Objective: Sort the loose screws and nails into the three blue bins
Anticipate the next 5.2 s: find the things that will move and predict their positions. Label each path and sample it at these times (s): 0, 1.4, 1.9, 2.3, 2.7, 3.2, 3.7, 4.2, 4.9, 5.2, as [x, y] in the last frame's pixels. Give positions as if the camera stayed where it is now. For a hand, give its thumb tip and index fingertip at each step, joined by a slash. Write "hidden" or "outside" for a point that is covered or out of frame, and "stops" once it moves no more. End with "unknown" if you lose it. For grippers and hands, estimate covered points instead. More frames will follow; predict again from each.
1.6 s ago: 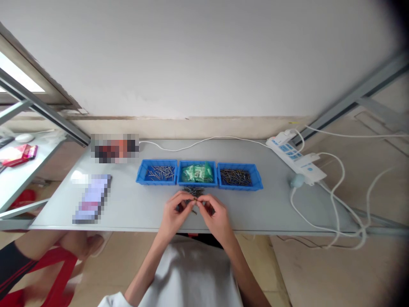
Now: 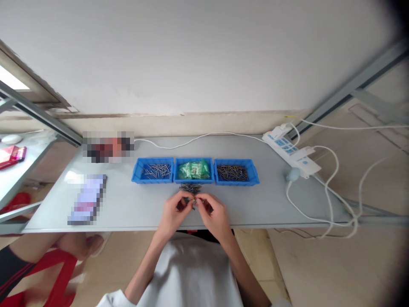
dark metal screw: hidden hidden [197, 197] [194, 198] [193, 198] [196, 198] [195, 200] [236, 171] hidden hidden
left hand: [191, 202]/[192, 201] [184, 193]/[185, 194] [182, 191]/[184, 192] [191, 199]/[192, 199] [190, 199]/[191, 200] [191, 201]/[193, 201] [192, 202]/[193, 202] [184, 194]/[185, 197] [193, 202]/[196, 202] [192, 203]/[195, 203]
right hand: [199, 200]/[195, 201] [228, 180]/[226, 177] [202, 199]/[200, 203] [197, 200]/[197, 203] [198, 201]/[194, 201] [201, 199]/[197, 199] [198, 204]/[197, 202] [237, 174]/[238, 172] [202, 200]/[201, 204] [200, 202]/[197, 199]

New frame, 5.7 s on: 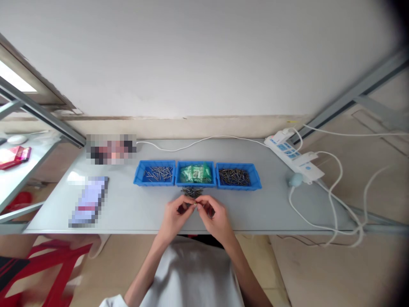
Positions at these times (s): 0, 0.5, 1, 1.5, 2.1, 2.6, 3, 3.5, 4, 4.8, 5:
dark metal screw: [196, 203] [196, 202] [196, 204] [231, 175] hidden hidden hidden hidden hidden hidden hidden
dark metal screw: hidden hidden hidden hidden [192, 202] [194, 200] [194, 200] [194, 201] [222, 181] hidden hidden
left hand: [194, 204]/[193, 206] [193, 204]/[194, 205] [193, 205]/[195, 206] [193, 202]/[195, 202] [181, 194]/[184, 196] [190, 198]/[191, 199] [193, 201]/[194, 202] [191, 203]/[193, 204] [188, 198]/[190, 197] [187, 197]/[188, 196] [192, 203]/[196, 201]
right hand: [199, 205]/[196, 203] [199, 206]/[196, 202] [198, 207]/[197, 202] [233, 179]/[235, 176] [196, 205]/[193, 203] [199, 201]/[198, 202] [197, 202]/[196, 201] [197, 204]/[197, 202] [223, 183]/[223, 182] [205, 202]/[204, 202] [203, 201]/[202, 202]

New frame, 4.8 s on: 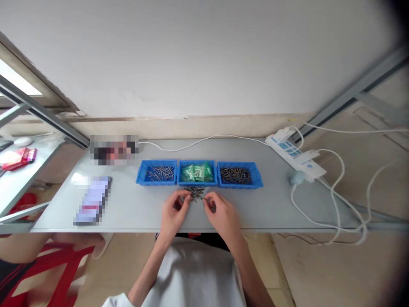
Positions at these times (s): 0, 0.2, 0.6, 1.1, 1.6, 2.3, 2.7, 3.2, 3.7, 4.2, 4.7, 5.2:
dark metal screw: [202, 198] [200, 198] [200, 200] [200, 202] [241, 170] hidden hidden hidden hidden hidden hidden hidden
left hand: [189, 196]/[190, 195] [195, 202]/[198, 200] [196, 203]/[199, 202] [196, 203]/[199, 203] [183, 194]/[186, 193] [182, 192]/[185, 192] [192, 197]/[193, 198] [194, 200]/[197, 198] [195, 201]/[198, 201] [196, 203]/[200, 201] [182, 193]/[186, 193] [184, 193]/[188, 193]
right hand: [207, 201]/[206, 201] [205, 200]/[204, 200] [203, 204]/[201, 198] [202, 205]/[201, 200] [243, 172]/[243, 168] [200, 200]/[199, 201] [200, 200]/[200, 202] [203, 201]/[199, 199] [203, 203]/[200, 199] [200, 205]/[197, 204] [225, 184]/[222, 181] [204, 197]/[202, 197]

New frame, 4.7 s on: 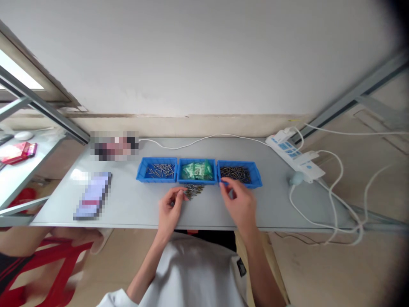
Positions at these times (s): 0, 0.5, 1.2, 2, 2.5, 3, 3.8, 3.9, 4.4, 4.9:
dark metal screw: hidden [199, 194] [196, 199] [198, 197] [198, 200] [235, 170] hidden hidden hidden hidden
left hand: [182, 191]/[186, 191] [184, 190]/[187, 191] [193, 201]/[196, 200] [193, 200]/[195, 199] [193, 202]/[196, 200] [187, 192]/[189, 194] [193, 198]/[197, 197] stops
right hand: [224, 183]/[222, 180] [203, 195]/[202, 195] [200, 200]/[199, 199] [203, 200]/[199, 198] [200, 202]/[198, 200] [237, 172]/[239, 167] [205, 196]/[203, 197] [203, 197]/[200, 199] stops

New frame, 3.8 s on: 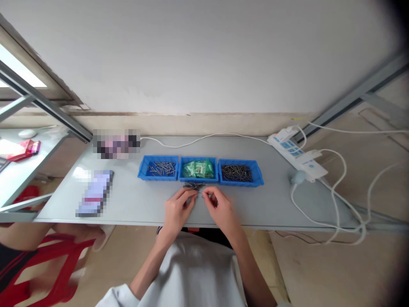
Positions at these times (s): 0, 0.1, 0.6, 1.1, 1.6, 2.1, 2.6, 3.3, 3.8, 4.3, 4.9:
dark metal screw: hidden hidden hidden hidden hidden hidden [198, 193] [199, 194] [199, 195] [199, 195] [227, 175]
left hand: [194, 196]/[198, 195] [196, 198]/[198, 197] [195, 198]/[197, 197] [195, 197]/[197, 198] [196, 198]/[197, 197] [182, 187]/[184, 189] [195, 194]/[195, 197] [195, 198]/[198, 197] [195, 197]/[196, 197] [196, 198]/[196, 200] [191, 192]/[192, 192]
right hand: [206, 195]/[204, 196] [204, 195]/[202, 197] [204, 196]/[200, 194] [203, 197]/[200, 196] [205, 197]/[203, 196] [207, 194]/[206, 192] [203, 195]/[202, 198] [205, 194]/[201, 194] [203, 197]/[200, 196] [202, 198]/[198, 196] [229, 178]/[227, 175]

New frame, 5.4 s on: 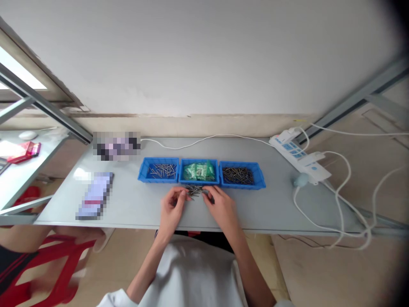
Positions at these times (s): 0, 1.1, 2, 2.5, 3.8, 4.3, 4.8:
dark metal screw: [203, 192] [199, 196] [236, 169] hidden hidden hidden hidden
dark metal screw: hidden hidden hidden [202, 193] [197, 198] [223, 182] hidden
left hand: [184, 191]/[187, 192] [194, 200]/[196, 199] [190, 194]/[191, 197] [186, 192]/[187, 195] [194, 199]/[195, 201] [194, 197]/[194, 199] [182, 191]/[184, 194]
right hand: [205, 194]/[201, 191] [204, 199]/[200, 196] [238, 172]/[237, 168] [206, 193]/[203, 193] [200, 201]/[198, 198] [225, 183]/[225, 182] [199, 196]/[196, 196]

